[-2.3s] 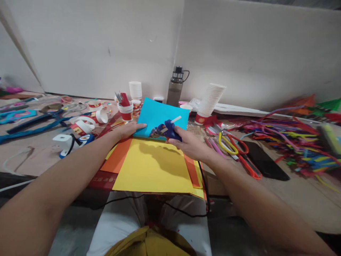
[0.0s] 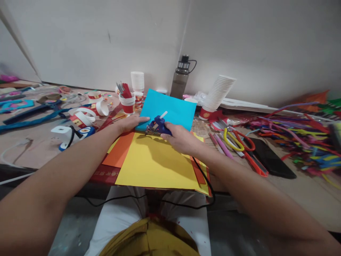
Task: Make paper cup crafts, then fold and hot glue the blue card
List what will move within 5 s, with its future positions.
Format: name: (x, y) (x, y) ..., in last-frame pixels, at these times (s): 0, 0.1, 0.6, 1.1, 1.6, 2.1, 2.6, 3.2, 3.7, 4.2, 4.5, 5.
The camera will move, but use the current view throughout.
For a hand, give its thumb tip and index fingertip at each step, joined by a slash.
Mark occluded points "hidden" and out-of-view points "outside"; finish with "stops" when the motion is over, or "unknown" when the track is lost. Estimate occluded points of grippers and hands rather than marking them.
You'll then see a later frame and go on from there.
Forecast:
dark blue hot glue gun: (158, 127) (161, 126) (175, 128) (189, 129) (199, 130) (199, 131) (182, 127) (155, 125) (144, 124) (154, 125) (169, 126) (157, 127)
right hand: (162, 134)/(161, 130) (164, 134)/(164, 129) (178, 135)/(177, 132) (193, 136)/(190, 132) (203, 137)/(200, 133) (202, 137)/(200, 132) (185, 134)/(183, 130) (159, 132)/(158, 128) (148, 131)/(147, 125) (158, 132)/(157, 127) (172, 134)/(171, 129) (160, 135)/(159, 129)

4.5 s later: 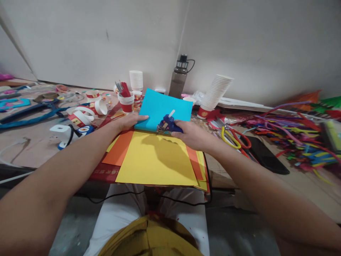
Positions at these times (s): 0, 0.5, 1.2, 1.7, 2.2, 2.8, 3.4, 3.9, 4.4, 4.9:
blue card sheet: (165, 112) (166, 111) (165, 112) (167, 116) (164, 131) (157, 151) stops
dark blue hot glue gun: (168, 124) (156, 125) (169, 129) (233, 117) (198, 121) (197, 127) stops
left hand: (150, 117)/(154, 112) (151, 117)/(155, 116) (150, 117)/(153, 114) (147, 108)/(153, 110) (147, 107)/(153, 122) (149, 137)/(155, 130) (155, 145)/(163, 131) (160, 150)/(160, 129) (160, 145)/(158, 128) (158, 137)/(152, 124)
right hand: (171, 132)/(170, 127) (159, 133)/(158, 127) (172, 137)/(170, 132) (227, 123)/(229, 125) (198, 125)/(200, 117) (162, 138)/(164, 121) (157, 154)/(159, 135) (163, 153)/(165, 136) (163, 152)/(167, 135) (157, 150)/(158, 133)

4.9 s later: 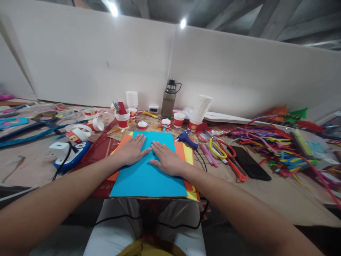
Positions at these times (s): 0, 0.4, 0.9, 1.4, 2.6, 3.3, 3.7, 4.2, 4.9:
left hand: (151, 150)/(145, 138) (148, 150)/(142, 137) (156, 149)/(152, 138) (153, 147)/(150, 135) (147, 150)/(145, 136) (146, 148)/(147, 138) (151, 149)/(150, 138) (149, 151)/(146, 136) (146, 145)/(141, 133)
right hand: (149, 163)/(151, 146) (152, 159)/(156, 144) (152, 159)/(156, 145) (152, 159)/(156, 144) (156, 156)/(160, 157) (157, 158)/(160, 155) (152, 161)/(154, 149) (153, 162)/(156, 146) (155, 153)/(161, 158)

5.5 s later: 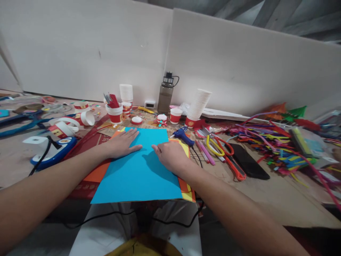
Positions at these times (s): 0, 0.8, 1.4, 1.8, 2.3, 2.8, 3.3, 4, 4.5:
dark blue hot glue gun: (182, 135) (182, 135) (180, 132) (180, 132) (179, 132) (177, 131) (178, 131) stops
right hand: (153, 146)/(160, 153) (155, 147)/(157, 148) (179, 137)/(182, 133) (185, 135)/(183, 134) (186, 136)/(184, 133) (183, 136)/(180, 130) (183, 136)/(179, 131) (143, 163)/(140, 147) (134, 204)/(128, 168)

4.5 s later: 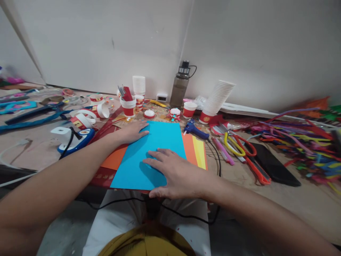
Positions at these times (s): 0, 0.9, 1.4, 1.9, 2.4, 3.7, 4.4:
blue card sheet: (155, 154) (157, 144) (156, 152) (155, 153) (156, 154) (163, 129) (160, 116)
yellow card sheet: hidden (143, 171) (134, 182) (138, 189) (142, 196) (169, 160) (167, 156)
left hand: (149, 132)/(149, 124) (150, 126)/(152, 124) (152, 137)/(156, 135) (150, 128)/(147, 120) (151, 126)/(147, 119) (147, 143)/(147, 136) (145, 121)/(143, 126)
right hand: (151, 199)/(143, 163) (160, 169)/(167, 176) (161, 190)/(159, 180) (161, 193)/(161, 185) (166, 187)/(161, 188) (178, 132)/(174, 127) (198, 133)/(196, 128)

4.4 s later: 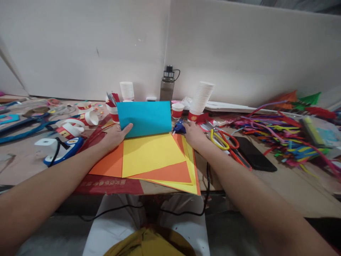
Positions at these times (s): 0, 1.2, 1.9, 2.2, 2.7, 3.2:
blue card sheet: (145, 119) (148, 116) (153, 118) stops
dark blue hot glue gun: (180, 127) (191, 123) (161, 134) (166, 132) (179, 129) (171, 131)
right hand: (187, 132)/(185, 127) (188, 130)/(185, 129) (163, 139)/(163, 136) (168, 138)/(171, 137) (180, 134)/(182, 133) (172, 135)/(175, 133)

